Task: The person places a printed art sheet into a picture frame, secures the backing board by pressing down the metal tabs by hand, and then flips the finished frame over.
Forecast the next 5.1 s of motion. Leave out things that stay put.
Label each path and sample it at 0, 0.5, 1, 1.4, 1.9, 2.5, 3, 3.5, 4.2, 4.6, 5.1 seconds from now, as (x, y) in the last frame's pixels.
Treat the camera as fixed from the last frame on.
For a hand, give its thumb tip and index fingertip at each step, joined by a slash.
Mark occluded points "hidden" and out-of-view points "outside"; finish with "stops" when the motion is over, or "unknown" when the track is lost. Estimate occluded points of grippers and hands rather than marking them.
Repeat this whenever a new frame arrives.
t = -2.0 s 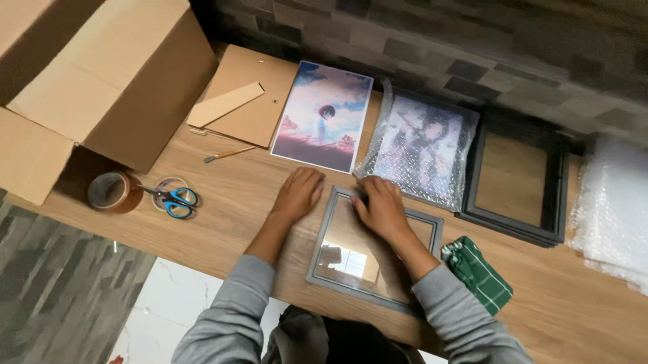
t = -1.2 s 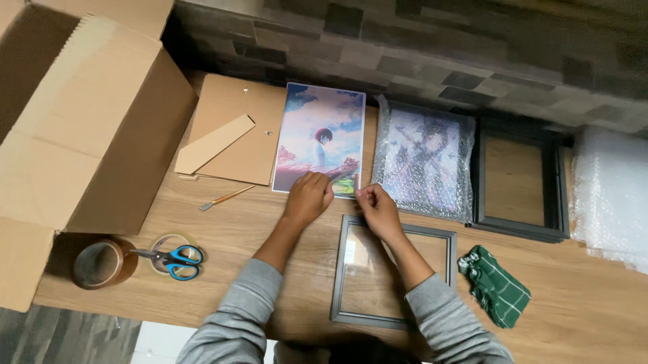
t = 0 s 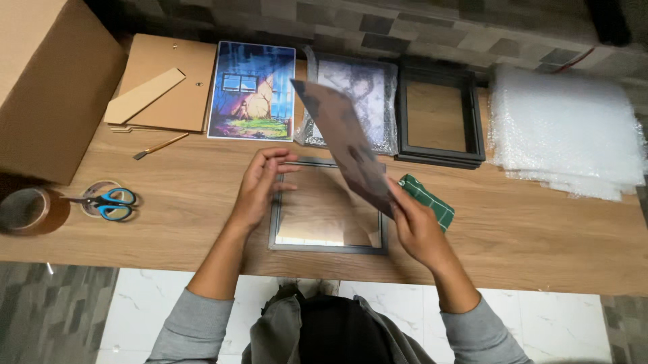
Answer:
anime art print of a figure under a pink and blue sky, with a white back: (346, 145) (324, 202) (322, 204) (323, 204) (326, 202) (325, 200) (325, 204) (324, 206) (324, 206) (327, 204) (332, 206)
left hand: (272, 159)/(285, 151) (277, 198)/(267, 189) (273, 205)/(256, 190) (361, 220)/(361, 191) (365, 224)/(367, 187) (356, 219)/(354, 184) (342, 212)/(325, 178) (340, 213)/(318, 175) (341, 219)/(354, 218) (357, 243)/(362, 238) (363, 256)/(363, 250)
right hand: (395, 205)/(385, 175) (350, 245)/(333, 230) (343, 249)/(343, 216) (366, 222)/(372, 199) (366, 212)/(373, 189) (364, 203)/(375, 184) (365, 203)/(372, 181) (358, 205)/(371, 180) (374, 232)/(373, 227) (384, 255)/(380, 252) (382, 256)/(384, 257)

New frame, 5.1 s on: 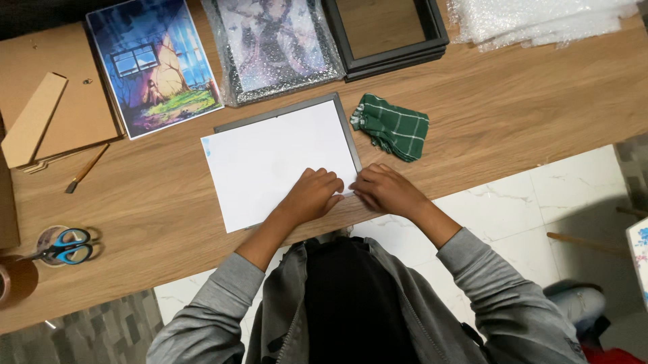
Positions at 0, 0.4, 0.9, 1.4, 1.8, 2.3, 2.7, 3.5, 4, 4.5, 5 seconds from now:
left hand: (339, 199)/(338, 193) (336, 194)/(335, 192) (335, 194)/(333, 192) (332, 195)/(329, 192) (304, 208)/(303, 203) (302, 206)/(299, 204) (300, 206)/(296, 202) (299, 208)/(294, 206) (299, 207)/(295, 202) (294, 209)/(290, 206) (285, 218)/(284, 208)
right hand: (357, 193)/(360, 193) (355, 187)/(360, 187) (350, 189)/(354, 187) (342, 194)/(347, 189) (335, 199)/(336, 194) (327, 202)/(327, 199) (319, 199)/(322, 199) (318, 200)/(319, 198) (319, 200)/(320, 197) (318, 201)/(322, 198) (301, 207)/(304, 204)

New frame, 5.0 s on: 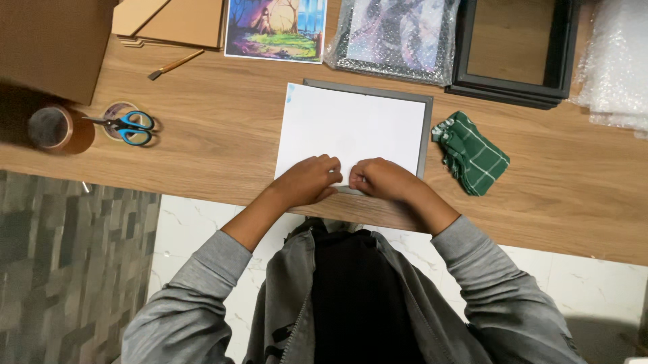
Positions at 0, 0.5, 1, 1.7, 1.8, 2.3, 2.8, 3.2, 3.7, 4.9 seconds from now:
left hand: (333, 191)/(335, 182) (318, 185)/(318, 182) (314, 185)/(312, 178) (310, 184)/(310, 173) (308, 183)/(308, 173) (310, 181)/(309, 173) (300, 179)/(302, 171) (293, 181)/(292, 175) (294, 180)/(292, 177) (301, 180)/(293, 173)
right hand: (354, 188)/(357, 186) (353, 188)/(353, 186) (352, 188)/(354, 187) (350, 187)/(352, 185) (350, 188)/(352, 186) (324, 183)/(326, 181) (320, 184)/(322, 181) (322, 182)/(317, 179) (322, 186)/(314, 179) (324, 180)/(322, 179)

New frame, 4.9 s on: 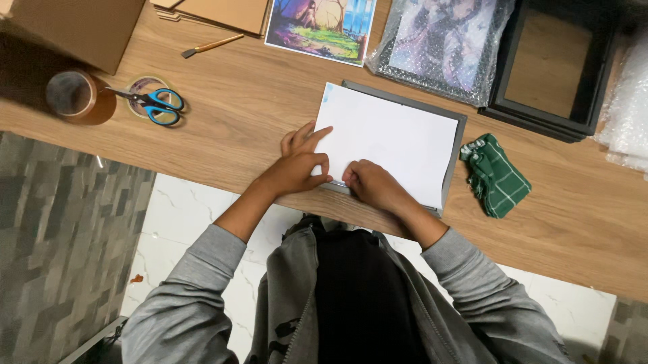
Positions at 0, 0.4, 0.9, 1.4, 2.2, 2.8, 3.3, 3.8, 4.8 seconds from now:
left hand: (330, 182)/(323, 174) (327, 179)/(317, 177) (326, 179)/(318, 172) (329, 187)/(330, 184) (329, 191)/(325, 183) (331, 183)/(325, 180) (345, 184)/(338, 178) (356, 186)/(347, 172) (382, 194)/(375, 184)
right hand: (351, 184)/(348, 184) (349, 185)/(349, 183) (345, 184)/(343, 183) (342, 181)/(341, 181) (340, 188)/(339, 185) (346, 185)/(344, 186) (364, 190)/(362, 189) (401, 200)/(397, 197) (416, 202)/(414, 200)

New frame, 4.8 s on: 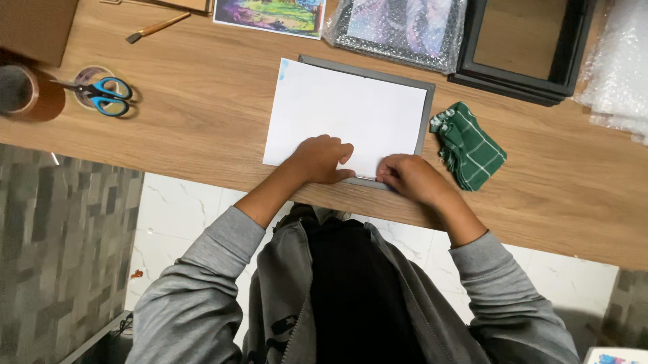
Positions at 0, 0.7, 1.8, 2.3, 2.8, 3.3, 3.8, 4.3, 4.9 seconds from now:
left hand: (349, 174)/(341, 164) (356, 172)/(371, 172) (358, 169)/(391, 179) (353, 167)/(391, 180) (355, 166)/(378, 174) (352, 168)/(351, 165) (352, 172)/(344, 169) stops
right hand: (382, 180)/(380, 177) (390, 181)/(387, 181) (405, 186)/(407, 183) (399, 182)/(401, 182) (386, 180)/(386, 180) (377, 175)/(380, 174) (370, 176)/(373, 175) (393, 178)/(395, 181) (399, 188)/(401, 184)

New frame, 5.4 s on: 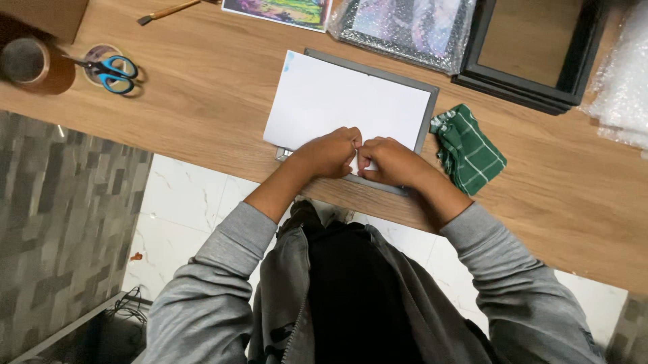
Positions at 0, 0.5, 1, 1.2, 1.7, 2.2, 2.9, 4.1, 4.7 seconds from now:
left hand: (348, 171)/(343, 167) (323, 165)/(312, 160) (328, 163)/(319, 153) (331, 163)/(323, 148) (330, 164)/(325, 145) (298, 159)/(292, 153) (294, 162)/(314, 112) (282, 155)/(282, 141) (277, 146)/(266, 141)
right hand: (363, 176)/(366, 169) (356, 175)/(355, 171) (349, 174)/(347, 170) (343, 170)/(341, 167) (339, 168)/(337, 166) (337, 169)/(334, 166) (322, 166)/(321, 161) (305, 159)/(303, 154) (298, 154)/(295, 154)

